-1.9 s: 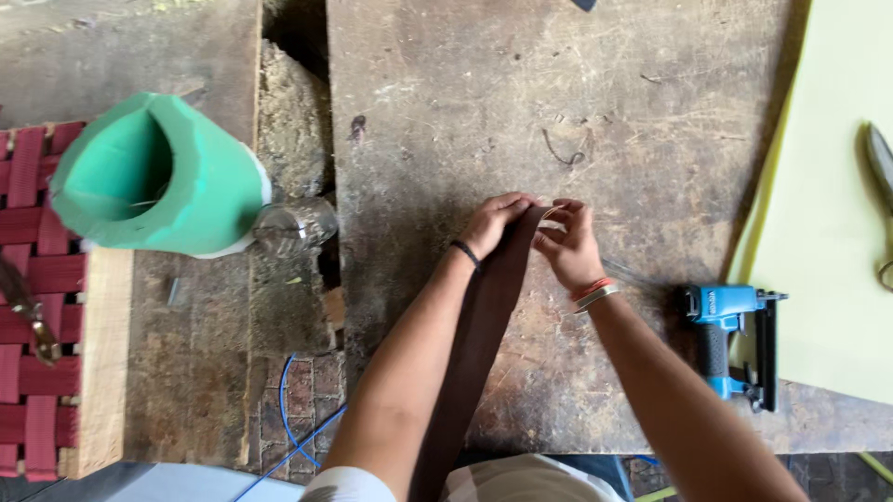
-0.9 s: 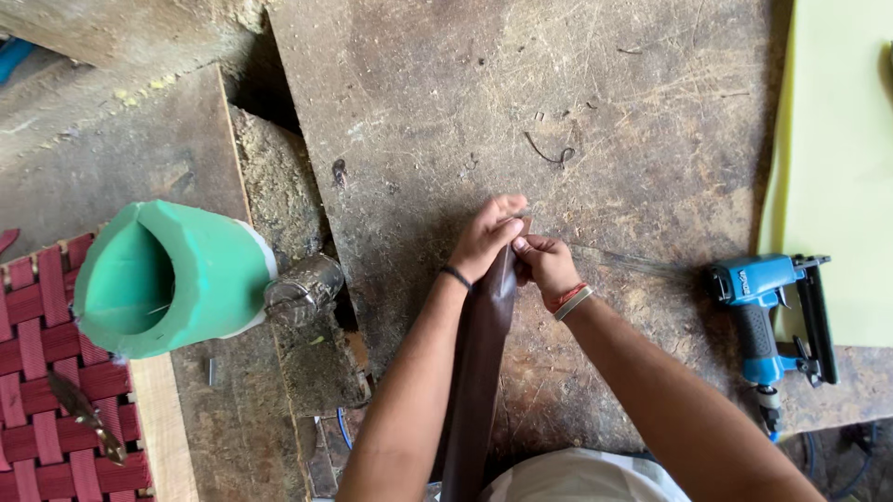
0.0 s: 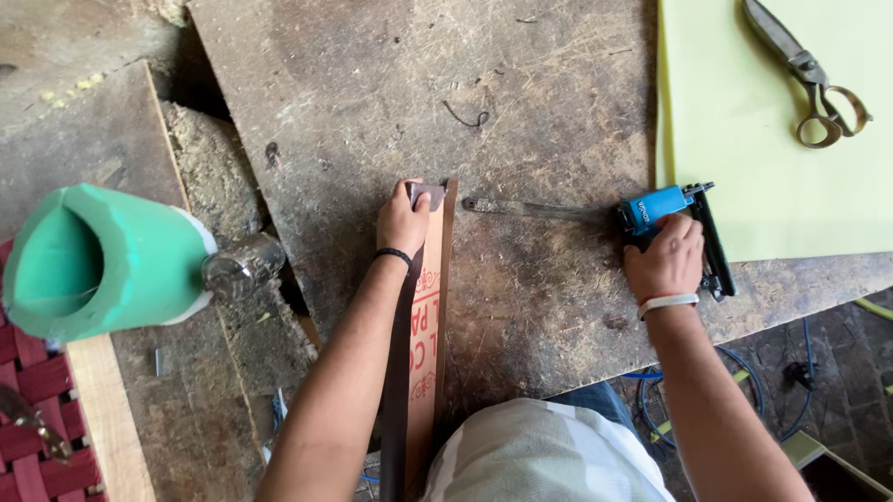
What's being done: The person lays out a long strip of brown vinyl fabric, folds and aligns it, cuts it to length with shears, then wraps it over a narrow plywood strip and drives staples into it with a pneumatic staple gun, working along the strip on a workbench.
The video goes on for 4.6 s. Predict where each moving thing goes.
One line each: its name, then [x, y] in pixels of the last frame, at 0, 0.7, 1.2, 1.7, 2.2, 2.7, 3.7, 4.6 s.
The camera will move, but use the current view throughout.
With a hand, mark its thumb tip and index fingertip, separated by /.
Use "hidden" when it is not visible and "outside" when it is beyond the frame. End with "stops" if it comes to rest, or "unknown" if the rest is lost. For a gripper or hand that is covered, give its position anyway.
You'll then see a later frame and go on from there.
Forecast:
plywood strip wrapped in brown vinyl: [421, 376] [422, 370] [417, 365] [416, 375] [406, 374] [383, 379] [374, 382] [367, 385]
blue pneumatic staple gun: [673, 234] [504, 197] [459, 183] [582, 174] [591, 182] stops
left hand: [426, 194]/[416, 179] [428, 188]/[417, 176] [424, 197]/[413, 177] [427, 219]/[392, 200] [453, 240]/[437, 213] [418, 241]/[415, 228] [510, 235]/[477, 214] [498, 246]/[485, 220]
right hand: [628, 250]/[669, 224] [509, 218]/[518, 212] [468, 205]/[477, 199] [549, 203]/[570, 153] [505, 219]/[515, 197] [491, 195]/[478, 192] [527, 228]/[515, 253] [506, 254]/[512, 263]

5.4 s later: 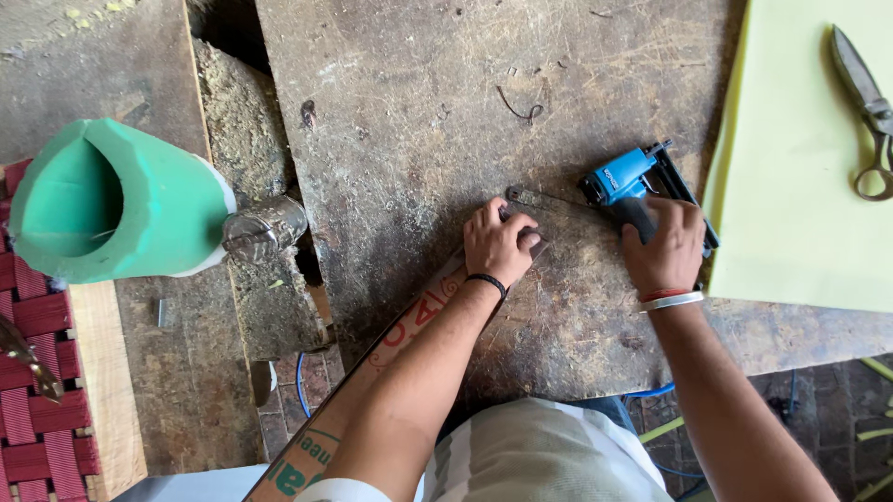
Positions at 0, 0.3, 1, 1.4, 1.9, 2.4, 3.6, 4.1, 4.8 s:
plywood strip wrapped in brown vinyl: [366, 376] [364, 383] [370, 380] [363, 393] [386, 375] [453, 338] [453, 336] [466, 328] [476, 255]
blue pneumatic staple gun: [642, 195] [639, 186] [584, 241] [584, 234] [579, 230] [612, 234] [612, 274] [534, 301] [546, 271]
left hand: [533, 240]/[529, 229] [530, 228]/[531, 224] [527, 221]/[528, 196] [503, 235]/[494, 217] [484, 329]/[479, 325] [564, 276]/[551, 276] [518, 299]/[503, 295] [469, 390]/[462, 388] [488, 304]/[467, 303]
right hand: [618, 228]/[639, 200] [632, 232]/[658, 194] [593, 271]/[615, 261] [593, 263]/[617, 255] [585, 257]/[610, 247] [613, 264]/[635, 257] [622, 298]/[634, 282] [563, 319]/[559, 295] [571, 287]/[581, 266]

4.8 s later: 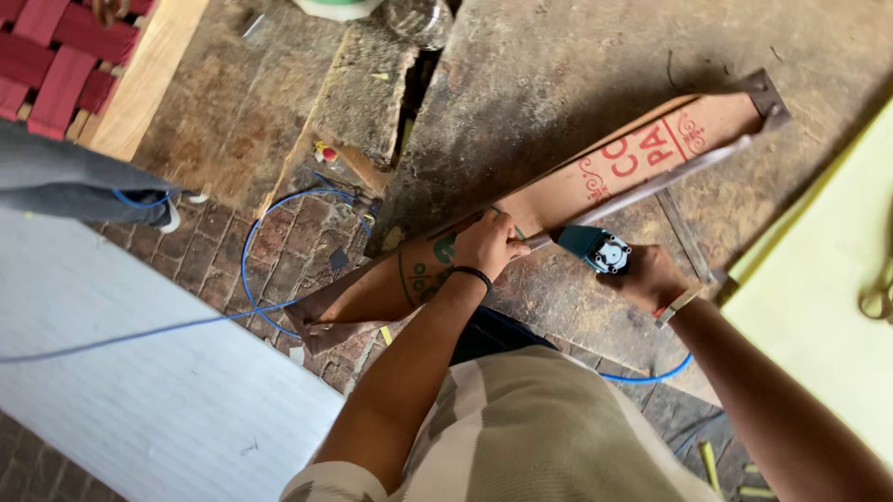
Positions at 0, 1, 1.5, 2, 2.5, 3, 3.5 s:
plywood strip wrapped in brown vinyl: [547, 204] [530, 186] [539, 199] [543, 210] [555, 208] [564, 220] [554, 222]
blue pneumatic staple gun: [597, 251] [508, 217] [518, 237] [491, 270] [487, 283] [571, 286] [698, 305]
left hand: [527, 251]/[509, 239] [396, 294]/[391, 286] [414, 277]/[402, 272] [420, 268]/[410, 263] [425, 270]/[416, 267] [424, 273]/[416, 263] [529, 221]/[523, 182]
right hand: [600, 279]/[616, 269] [518, 242]/[529, 232] [519, 265]/[532, 249] [494, 294]/[506, 278] [485, 307]/[501, 299] [551, 310]/[575, 312] [657, 321]/[707, 294]

